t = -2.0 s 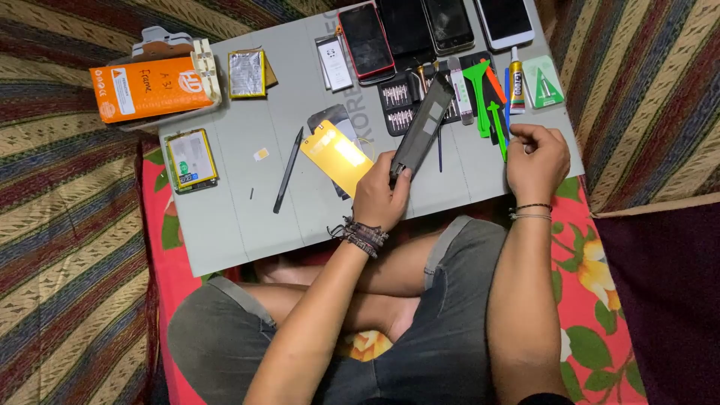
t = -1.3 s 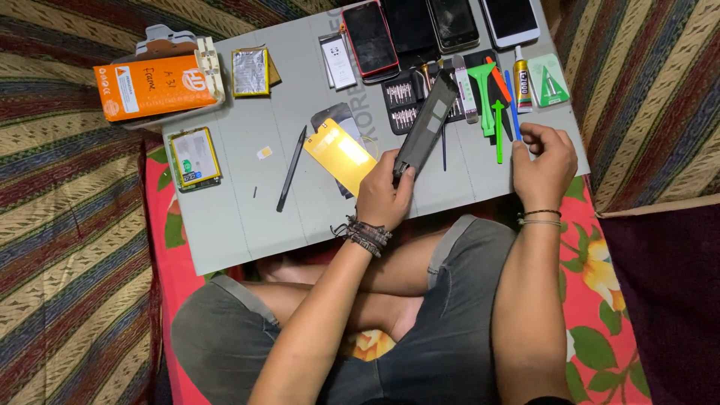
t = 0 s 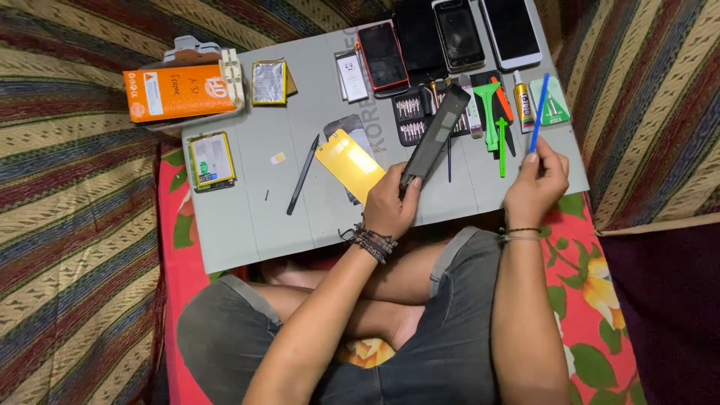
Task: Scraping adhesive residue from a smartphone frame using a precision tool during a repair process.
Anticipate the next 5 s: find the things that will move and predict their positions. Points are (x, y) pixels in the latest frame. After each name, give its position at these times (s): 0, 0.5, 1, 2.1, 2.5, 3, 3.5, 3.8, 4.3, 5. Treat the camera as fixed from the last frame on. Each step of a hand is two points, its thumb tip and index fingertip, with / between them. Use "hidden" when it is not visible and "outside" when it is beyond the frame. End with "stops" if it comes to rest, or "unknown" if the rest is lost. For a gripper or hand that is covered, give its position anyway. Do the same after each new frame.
black and grey smartphone frame: (435, 138) (326, 136) (213, 212) (230, 208) (236, 208) stops
blue plastic pry tool: (539, 116) (437, 178) (285, 242) (275, 255) (268, 259) (275, 256) (277, 257) (277, 255) (275, 250) (271, 248)
left hand: (414, 180)/(412, 170) (326, 187)/(317, 174) (222, 236)/(212, 248) (223, 230)/(213, 190) (232, 228)/(226, 188) (234, 227)/(220, 189) (243, 228)/(228, 188) stops
right hand: (532, 157)/(536, 139) (447, 191)/(439, 188) (303, 255)/(284, 243) (292, 275)/(273, 253) (281, 282)/(264, 253) (289, 286)/(277, 255) (294, 282)/(280, 254) (295, 283)/(283, 252) (289, 281)/(279, 247) (286, 279)/(276, 244)

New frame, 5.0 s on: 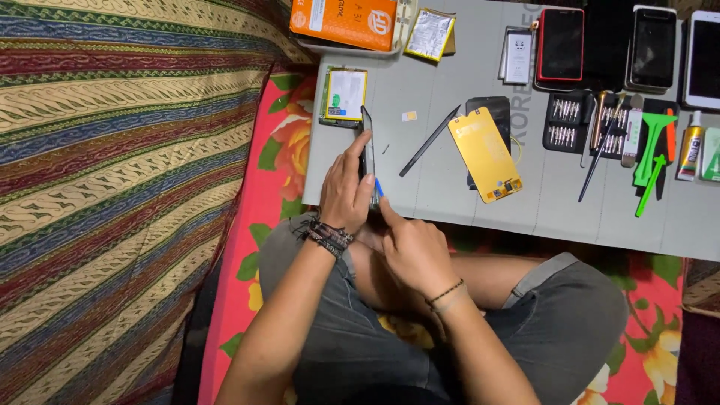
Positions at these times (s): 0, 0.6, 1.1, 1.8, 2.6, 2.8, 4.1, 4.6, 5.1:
blue plastic pry tool: (385, 204) (382, 212) (381, 201) (382, 206) (382, 178) (381, 197) (380, 171) stops
left hand: (369, 176)/(369, 133) (362, 163)/(366, 129) stops
right hand: (393, 239)/(388, 201) (392, 247)/(385, 209) (390, 235)/(385, 197) (392, 245)/(385, 206) (389, 215)/(385, 179) (389, 236)/(385, 196) (388, 202)/(383, 166) (389, 200)/(384, 168) (390, 207)/(385, 171)

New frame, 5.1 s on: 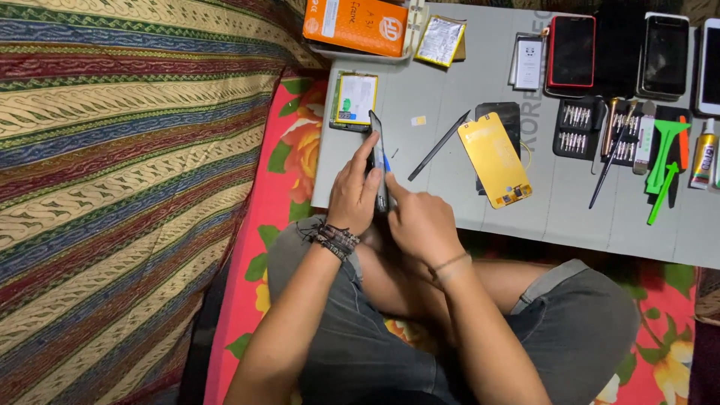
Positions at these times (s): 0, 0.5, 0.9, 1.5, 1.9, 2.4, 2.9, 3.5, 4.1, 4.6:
blue plastic pry tool: (391, 180) (390, 176) (389, 164) (389, 173) (389, 169) (389, 165) (389, 154) (389, 154) (391, 166) (390, 170)
right hand: (400, 212)/(395, 176) (400, 210)/(394, 174) (398, 198)/(394, 162) (401, 208)/(394, 172) (399, 203)/(393, 168) (400, 197)/(394, 163) (397, 186)/(393, 151) (399, 186)/(394, 151) (400, 199)/(395, 163) (401, 205)/(397, 167)

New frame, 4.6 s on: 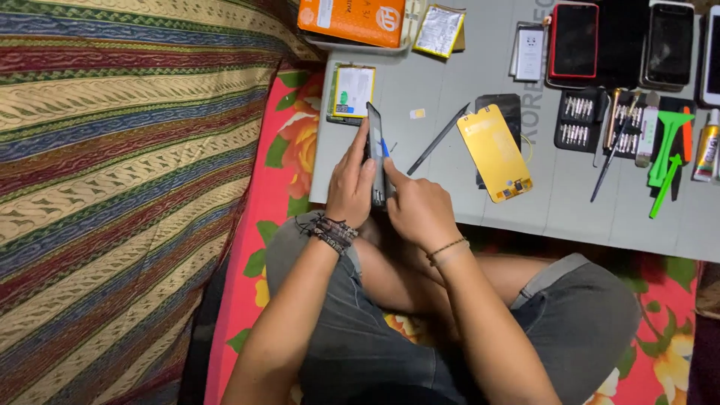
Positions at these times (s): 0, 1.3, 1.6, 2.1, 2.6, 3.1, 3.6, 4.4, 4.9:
black and grey smartphone frame: (376, 154) (377, 154) (374, 152) (366, 155) (372, 162) (384, 174) stops
blue plastic pry tool: (389, 164) (394, 177) (397, 187) (391, 187) (397, 182) (411, 187) (406, 173) (407, 180) (407, 180)
left hand: (370, 159)/(366, 119) (371, 157)/(368, 118) (365, 156)/(364, 119) (347, 162)/(344, 124) (370, 175)/(347, 135) (385, 189)/(380, 157) (391, 190)/(383, 147) stops
right hand: (400, 199)/(396, 161) (407, 200)/(401, 172) (407, 207)/(401, 181) (402, 207)/(397, 179) (403, 216)/(400, 177) (417, 220)/(415, 181) (416, 195)/(408, 165) (415, 195)/(408, 172) (415, 199)/(412, 170)

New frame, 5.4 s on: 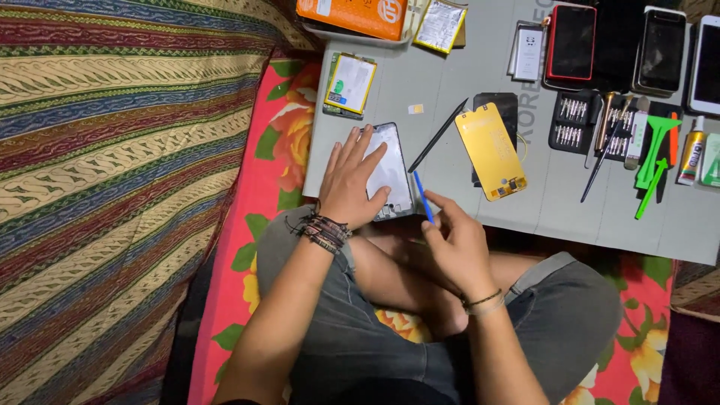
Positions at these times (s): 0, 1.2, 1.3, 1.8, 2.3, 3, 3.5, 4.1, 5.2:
blue plastic pry tool: (426, 207) (411, 211) (408, 198) (406, 183) (404, 177) (407, 189) (407, 193) (404, 189) (411, 204)
right hand: (429, 229)/(428, 197) (413, 241)/(411, 205) (410, 225)/(409, 193) (407, 208)/(407, 177) (406, 199)/(405, 168) (410, 213)/(409, 183) (412, 215)/(410, 188) (403, 207)/(391, 185) (402, 203)/(397, 184)

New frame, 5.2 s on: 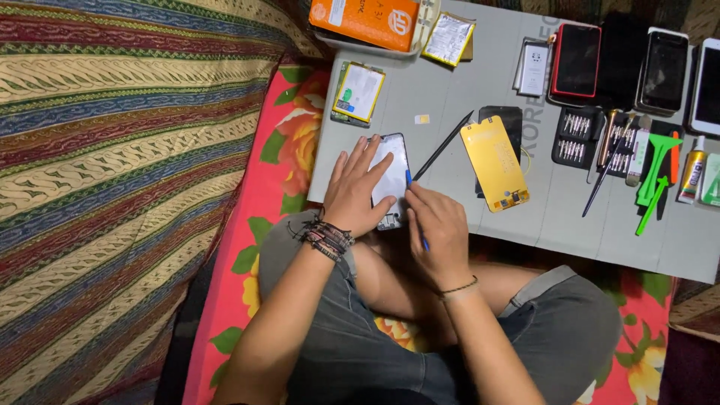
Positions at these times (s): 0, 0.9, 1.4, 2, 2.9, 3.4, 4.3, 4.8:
blue plastic pry tool: (417, 210) (411, 194) (411, 196) (409, 188) (407, 184) (406, 178) (405, 175) (402, 165)
left hand: (394, 195)/(392, 153) (393, 197)/(390, 154) (394, 195)/(391, 152) (393, 196)/(390, 152) (391, 196)/(389, 153) (387, 198)/(390, 154) (383, 198)/(389, 154) (376, 204)/(389, 155)
right hand: (409, 209)/(404, 191) (405, 196)/(405, 200) (403, 208)/(406, 212) (401, 198)/(406, 200) (401, 197)/(405, 197) (401, 186)/(404, 186) (399, 180)/(403, 174) (398, 168)/(400, 161)

